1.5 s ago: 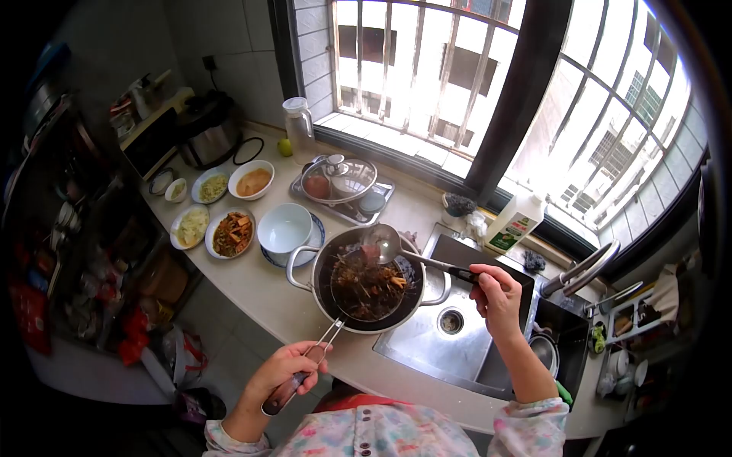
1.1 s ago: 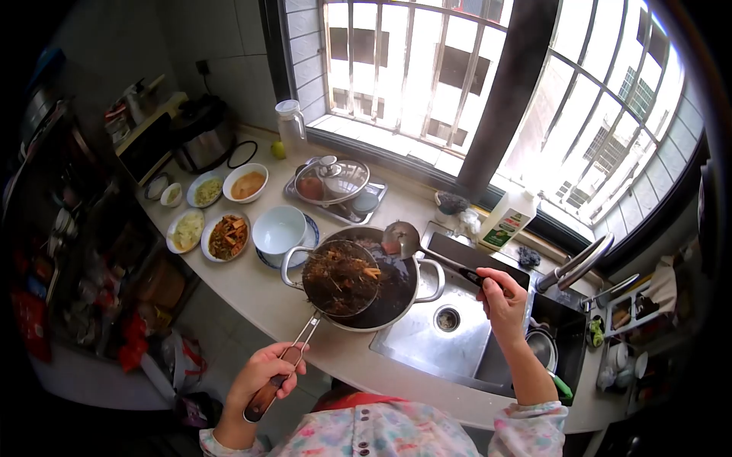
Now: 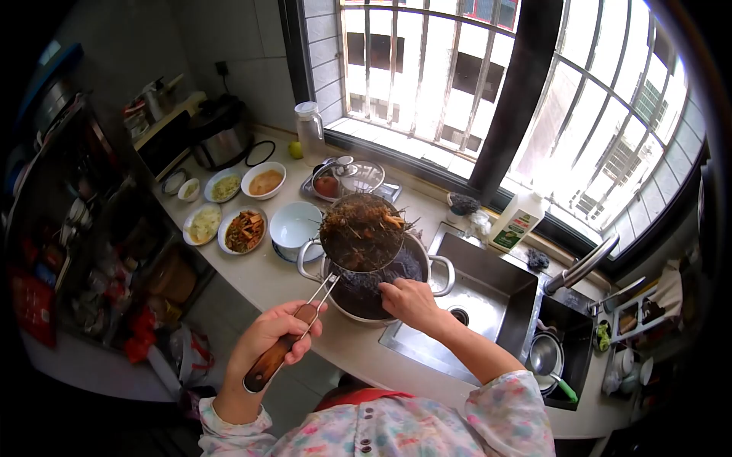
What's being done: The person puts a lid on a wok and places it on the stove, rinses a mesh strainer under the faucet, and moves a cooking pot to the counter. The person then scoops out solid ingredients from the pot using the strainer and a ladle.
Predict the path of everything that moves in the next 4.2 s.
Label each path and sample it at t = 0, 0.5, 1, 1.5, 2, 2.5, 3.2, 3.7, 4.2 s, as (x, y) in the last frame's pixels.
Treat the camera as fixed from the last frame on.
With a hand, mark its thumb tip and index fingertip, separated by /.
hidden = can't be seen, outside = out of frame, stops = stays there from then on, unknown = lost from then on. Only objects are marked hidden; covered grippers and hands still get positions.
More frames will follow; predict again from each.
mesh strainer with wooden handle: (361, 236) (356, 236) (364, 234) (357, 235) (347, 247) (360, 263) (358, 268) (358, 250) (353, 265)
metal ladle with black handle: hidden hidden (354, 287) (369, 279) (399, 261) (402, 226) (364, 242) (370, 216) (421, 220)
left hand: (299, 326)/(322, 310) (300, 319)/(320, 304) (306, 316)/(326, 304) (305, 317)/(323, 303) (303, 323)/(318, 310) (318, 334)/(331, 324) (322, 338)/(335, 328) (317, 326)/(334, 316) (313, 332)/(327, 322)
right hand: (386, 298)/(386, 291) (404, 287)/(397, 287) (433, 282)/(423, 284) (450, 289)/(440, 287) (489, 265)/(479, 265) (488, 257)/(478, 252) (407, 347)/(411, 340) (423, 320)/(429, 292) (448, 333)/(454, 307)

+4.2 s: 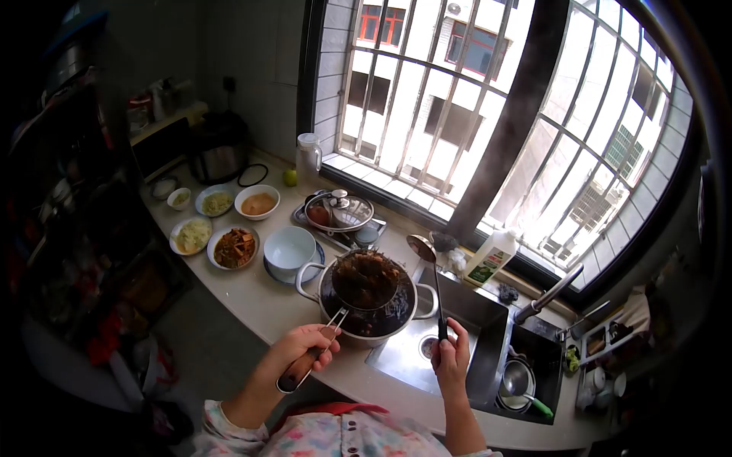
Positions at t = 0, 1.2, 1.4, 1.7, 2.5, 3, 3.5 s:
mesh strainer with wooden handle: (365, 282) (359, 267) (357, 276) (358, 287) (378, 291) stops
metal ladle with black handle: (421, 248) (378, 292) (385, 291) (401, 285) (388, 259) (388, 259) (366, 257)
left hand: (326, 342)/(337, 334) (315, 332)/(328, 323) (314, 339)/(326, 330) (319, 348)/(329, 339) (337, 351)/(348, 343) (342, 352)/(354, 343) (342, 355)/(354, 346)
right hand: (443, 343)/(447, 322) (425, 323)/(418, 327) (432, 325)/(425, 332) (443, 322)/(436, 326) (442, 337)/(442, 317) (432, 333)/(437, 316) (413, 325)/(416, 312)

